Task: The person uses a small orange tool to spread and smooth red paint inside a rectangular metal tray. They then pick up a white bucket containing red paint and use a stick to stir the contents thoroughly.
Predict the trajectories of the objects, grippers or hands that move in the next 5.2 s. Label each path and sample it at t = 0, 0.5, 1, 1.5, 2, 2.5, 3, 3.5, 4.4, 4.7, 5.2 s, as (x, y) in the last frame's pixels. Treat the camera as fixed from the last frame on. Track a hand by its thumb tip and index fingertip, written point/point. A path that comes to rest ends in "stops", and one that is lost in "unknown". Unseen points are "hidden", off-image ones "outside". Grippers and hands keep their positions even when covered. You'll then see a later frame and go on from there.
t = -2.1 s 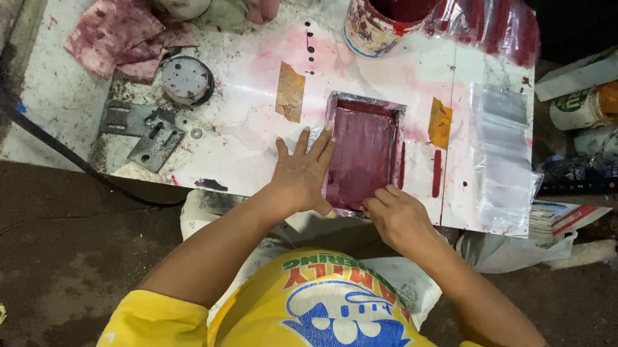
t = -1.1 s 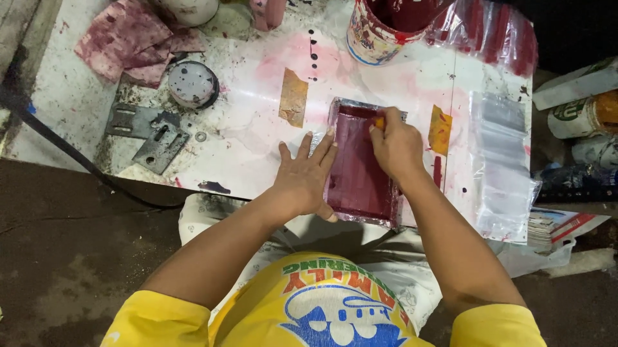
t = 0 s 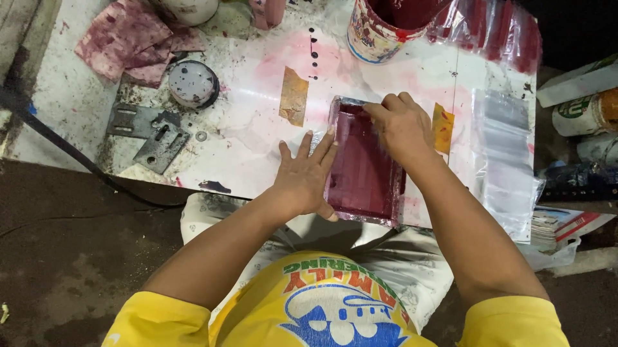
small orange squeegee: (376, 116) (371, 117) (375, 130) (378, 143) (377, 117) (367, 212) (381, 151) (381, 119) (389, 123) (388, 128) (386, 137)
right hand: (373, 113)/(368, 111) (372, 119)/(372, 114) (362, 198)/(369, 198) (380, 141)/(385, 135) (377, 120)/(379, 118) (369, 213)/(369, 215) (383, 154)/(386, 148) (381, 121)/(383, 116) (395, 123)/(397, 128) (386, 206)/(390, 211) (385, 142)/(390, 137)

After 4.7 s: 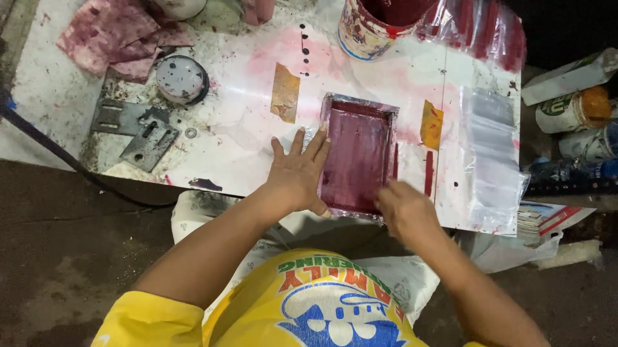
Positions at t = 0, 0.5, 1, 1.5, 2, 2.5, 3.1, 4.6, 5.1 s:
small orange squeegee: (379, 124) (377, 133) (371, 119) (355, 107) (344, 108) (351, 205) (371, 121) hidden (377, 150)
right hand: (378, 201)/(382, 206) (376, 138)/(381, 133) (370, 126)/(376, 114) (359, 107)/(357, 106) (351, 109)/(350, 110) (350, 203)/(350, 207) (368, 124)/(376, 113) (358, 210)/(359, 212) (382, 151)/(380, 145)

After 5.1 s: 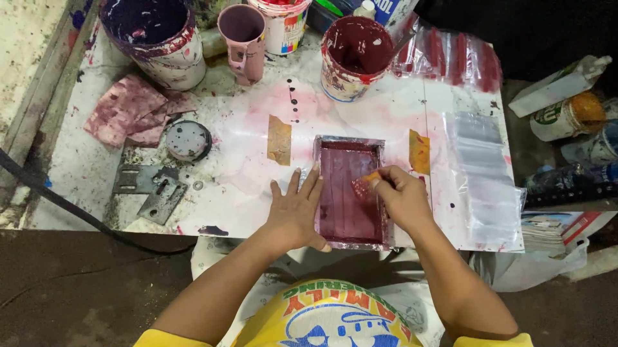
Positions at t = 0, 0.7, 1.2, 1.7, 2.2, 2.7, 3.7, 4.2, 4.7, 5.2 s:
small orange squeegee: (369, 181) (354, 149) (355, 150) (355, 151) (361, 149) (356, 145) hidden hidden (357, 243) (351, 241)
left hand: (328, 250)/(320, 182) (328, 251)/(321, 182) (328, 250)/(320, 181) (327, 250)/(321, 181) (328, 252)/(320, 182) (328, 250)/(321, 182) (327, 250)/(321, 182) (330, 248)/(322, 182) (338, 211)/(321, 180) (326, 217)/(311, 184)
right hand: (373, 182)/(371, 176) (359, 149)/(361, 146) (362, 149)/(359, 142) (360, 154)/(357, 144) (361, 153)/(362, 145) (362, 146)/(359, 143) (355, 240)/(356, 242) (354, 246)/(350, 240) (370, 248)/(371, 231) (360, 249)/(355, 241)

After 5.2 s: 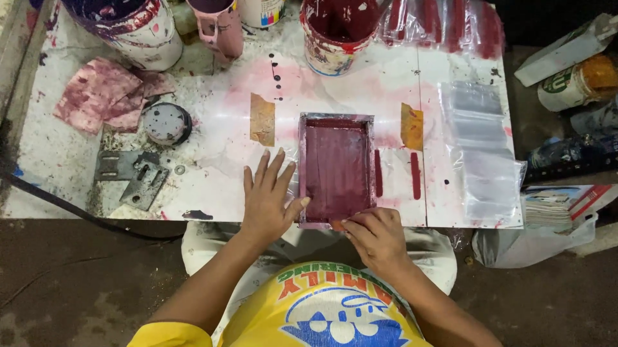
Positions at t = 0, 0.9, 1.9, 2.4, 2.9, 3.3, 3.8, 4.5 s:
left hand: (310, 198)/(294, 166) (299, 190)/(276, 159) (291, 187)/(270, 159) (289, 187)/(269, 158) (303, 179)/(289, 166) (315, 176)/(295, 177) (314, 179)/(294, 180) (307, 178)/(293, 179)
right hand: (346, 230)/(341, 222) (388, 221)/(389, 210) (461, 189)/(465, 167) (476, 192)/(466, 143) (464, 187)/(458, 144) (452, 186)/(453, 143) (448, 184)/(451, 141) (441, 184)/(450, 142)

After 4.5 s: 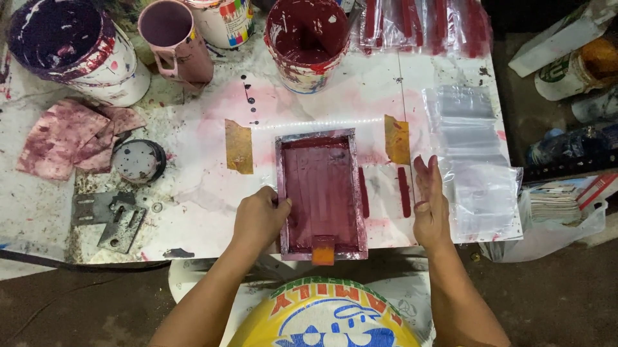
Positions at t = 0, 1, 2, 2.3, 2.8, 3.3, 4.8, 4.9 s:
small orange squeegee: (323, 252) (269, 256) (273, 267) (282, 266) (290, 254) stops
rectangular metal tray (printing screen) with red paint: (321, 195) (264, 192) (272, 204) (279, 205) (291, 202) (283, 204) (288, 197) (287, 196)
left hand: (289, 204)/(276, 205) (228, 208)/(219, 210) (236, 218)/(226, 221) (242, 216)/(233, 219) (257, 213)/(247, 213) (251, 214)/(242, 214) (256, 214)/(248, 206) (257, 214)/(248, 205)
right hand: (426, 208)/(435, 157) (428, 214)/(441, 160) (471, 208)/(460, 173) (421, 232)/(414, 201) (343, 261)/(339, 243) (330, 267)/(333, 245) (327, 259)/(330, 243) (328, 259)/(330, 243)

